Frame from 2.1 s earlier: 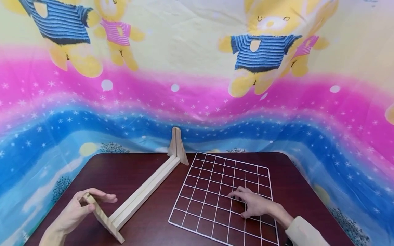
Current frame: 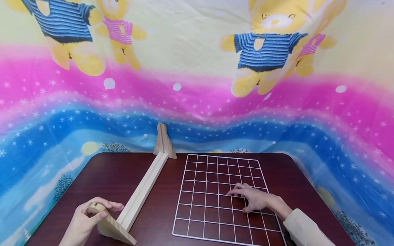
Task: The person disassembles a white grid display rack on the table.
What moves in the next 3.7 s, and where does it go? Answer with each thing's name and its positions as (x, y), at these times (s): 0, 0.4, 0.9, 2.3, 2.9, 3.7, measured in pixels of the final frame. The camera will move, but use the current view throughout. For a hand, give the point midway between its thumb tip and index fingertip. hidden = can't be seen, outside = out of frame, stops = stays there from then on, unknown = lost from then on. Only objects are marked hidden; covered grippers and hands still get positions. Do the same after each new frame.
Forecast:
left hand: (112, 209) (116, 210) (120, 209) (126, 212) (122, 201) (118, 182)
right hand: (237, 204) (236, 204) (234, 202) (233, 199) (233, 198) (240, 191)

